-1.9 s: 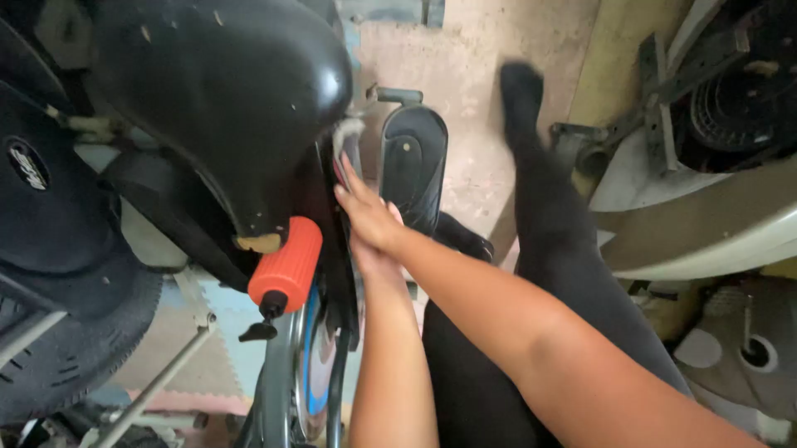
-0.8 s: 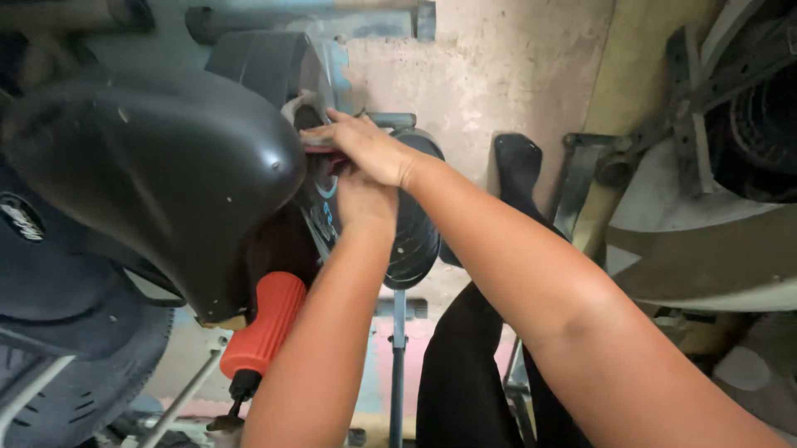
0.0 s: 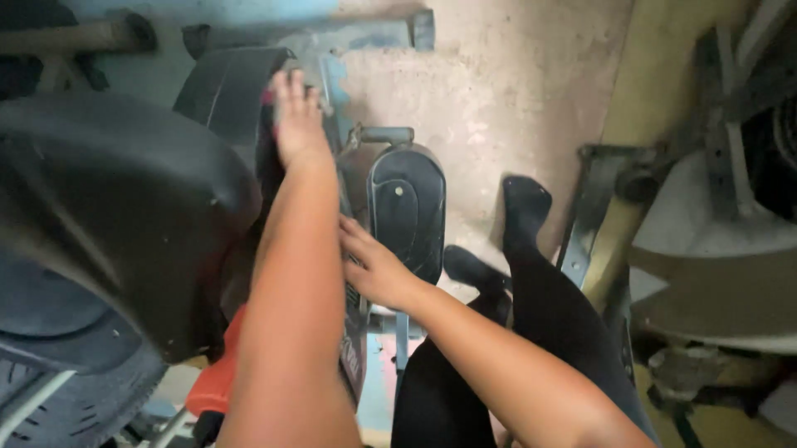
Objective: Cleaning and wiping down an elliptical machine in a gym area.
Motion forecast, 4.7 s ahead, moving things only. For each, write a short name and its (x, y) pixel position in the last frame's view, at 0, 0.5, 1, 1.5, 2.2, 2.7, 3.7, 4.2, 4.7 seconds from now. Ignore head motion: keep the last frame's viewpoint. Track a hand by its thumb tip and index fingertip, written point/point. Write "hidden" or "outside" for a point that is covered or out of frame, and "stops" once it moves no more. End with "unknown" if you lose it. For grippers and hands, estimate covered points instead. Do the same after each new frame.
maroon and grey cleaning cloth: (281, 95) (284, 96) (291, 225) (321, 136) (335, 209) (352, 254) (329, 185) (302, 152) (391, 302)
left hand: (318, 142)/(319, 107) (316, 126)/(313, 88) (326, 236)/(314, 207) (334, 165)/(335, 133) (340, 249)/(330, 217) (366, 290)/(358, 260) (352, 217)/(337, 189) (313, 203)/(298, 168) (397, 326)/(395, 305)
right hand: (349, 266)/(324, 225) (370, 279)/(357, 243) (388, 281)/(376, 246) (385, 268)/(372, 230) (381, 273)/(367, 240) (397, 273)/(385, 240) (396, 274)/(383, 240) (399, 273)/(386, 240) (486, 346)/(473, 307)

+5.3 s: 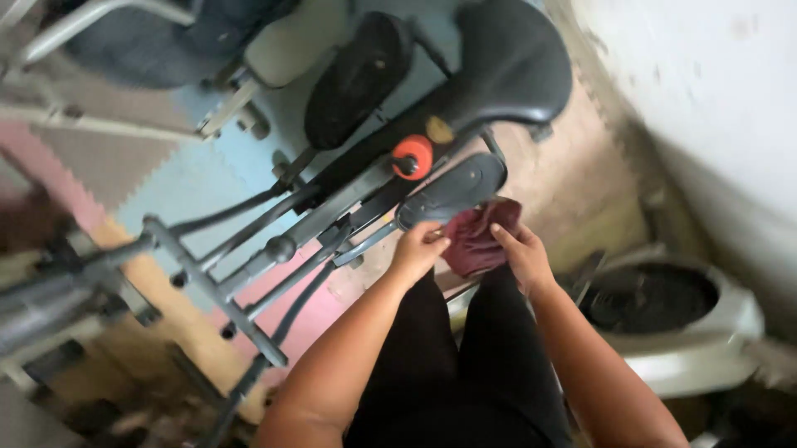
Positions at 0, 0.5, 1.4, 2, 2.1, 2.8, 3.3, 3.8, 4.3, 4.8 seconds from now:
maroon and grey cleaning cloth: (478, 236) (436, 210) (268, 246) (297, 212) (308, 213) (463, 171) (493, 166) (611, 168) (612, 211) outside
orange spray bottle with black nozzle: (412, 157) (412, 157) (412, 157) (412, 157) (412, 157) (413, 156) (430, 166) (603, 198) (622, 178) outside
left hand: (450, 243)/(443, 225) (415, 206)/(420, 192) (291, 246)/(278, 248) (318, 248)/(311, 246) (334, 237)/(327, 238) (427, 170)/(375, 159) (443, 177)/(422, 151) (644, 222)/(612, 167) (677, 261)/(564, 115) outside
right hand: (496, 227)/(491, 222) (443, 209)/(430, 195) (293, 254)/(261, 253) (319, 235)/(292, 220) (333, 226)/(307, 219) (484, 161)/(469, 148) (517, 156)/(503, 146) (622, 142)/(584, 159) (616, 101)/(553, 107) outside

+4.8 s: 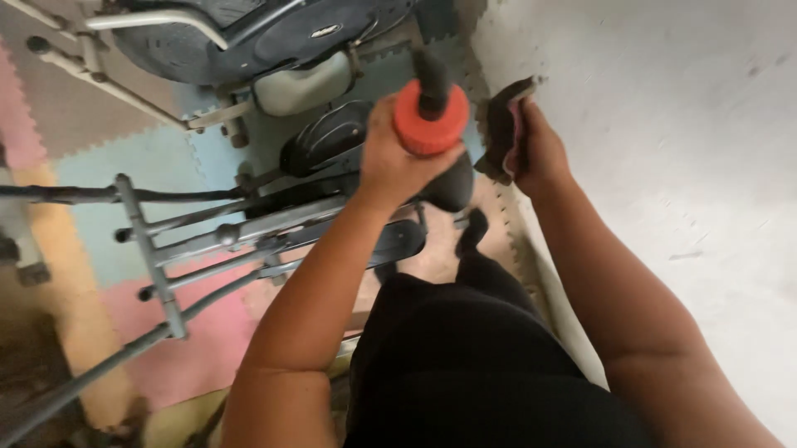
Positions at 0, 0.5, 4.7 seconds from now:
maroon and grey cleaning cloth: (506, 131) (604, 35) outside
orange spray bottle with black nozzle: (430, 117) (469, 55) outside
left hand: (459, 150)/(424, 94) (488, 56)/(410, 31) outside
right hand: (530, 102)/(508, 116) outside outside

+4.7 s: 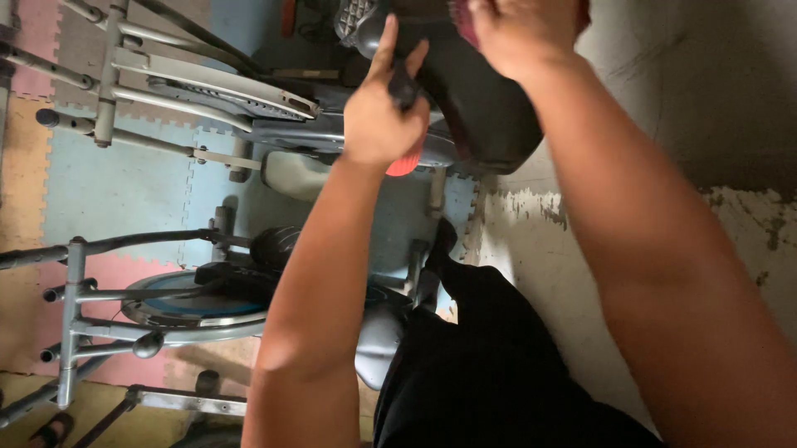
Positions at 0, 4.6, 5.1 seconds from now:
maroon and grey cleaning cloth: (471, 21) (521, 78) (487, 64)
orange spray bottle with black nozzle: (402, 143) (359, 124) (360, 125)
left hand: (416, 101)/(426, 42) (431, 78)/(430, 21) (433, 85)/(429, 14)
right hand: (475, 4)/(493, 13) (538, 53)/(574, 39) unknown

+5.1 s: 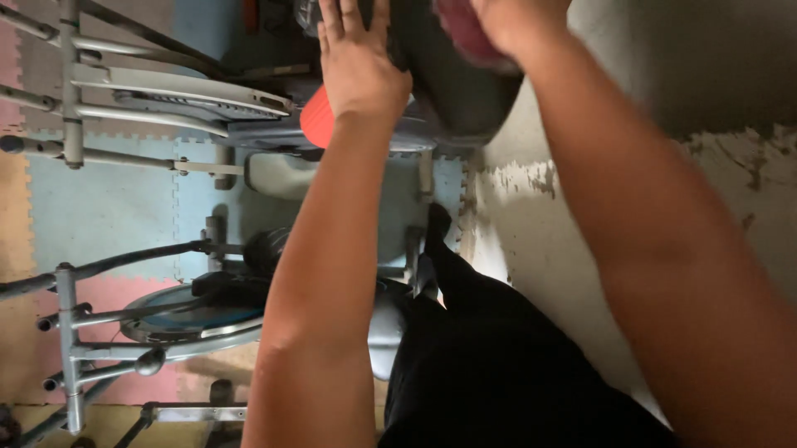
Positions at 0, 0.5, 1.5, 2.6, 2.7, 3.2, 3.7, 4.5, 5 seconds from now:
maroon and grey cleaning cloth: (447, 39) (404, 27) outside (318, 29) (311, 38) (317, 44) (247, 63) (186, 98) (122, 94)
orange spray bottle with black nozzle: (325, 116) (325, 118) (326, 117) (330, 118) (307, 130) (268, 165) (241, 137) (207, 152) (195, 145)
left hand: (393, 66)/outside (403, 80)/outside (402, 81)/outside (330, 108)/(305, 61) (315, 120)/(294, 90) (240, 152)/(227, 133) (211, 104)/(219, 110) (202, 129)/(201, 128) (195, 134)/(176, 123)

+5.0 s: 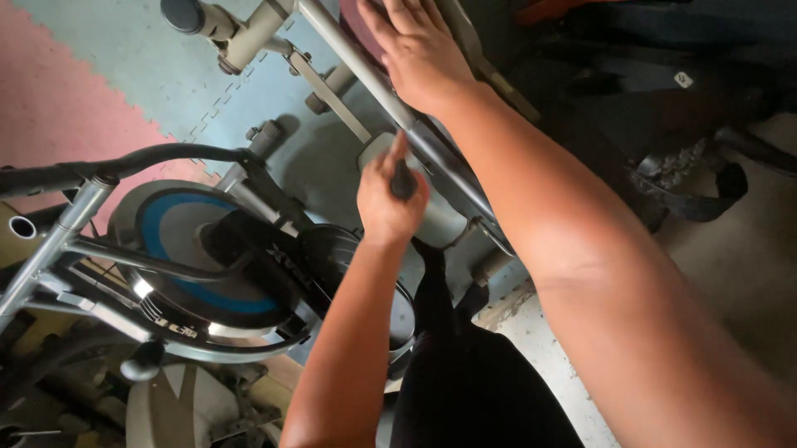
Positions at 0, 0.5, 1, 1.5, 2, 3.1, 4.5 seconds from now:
maroon and grey cleaning cloth: (366, 27) (432, 86) outside outside outside outside (405, 36)
orange spray bottle with black nozzle: (403, 185) (346, 148) (347, 151) (349, 151) (350, 155) (351, 154) (395, 173)
left hand: (414, 173)/(403, 137) (414, 116)/(369, 54) (412, 124)/(377, 66) (414, 126)/(386, 70) (418, 120)/(389, 76) (417, 133)/(381, 75) (406, 155)/(400, 117)
right hand: (385, 53)/outside (448, 129)/(441, 92) (348, 12)/outside outside outside outside (405, 80)/(417, 14)

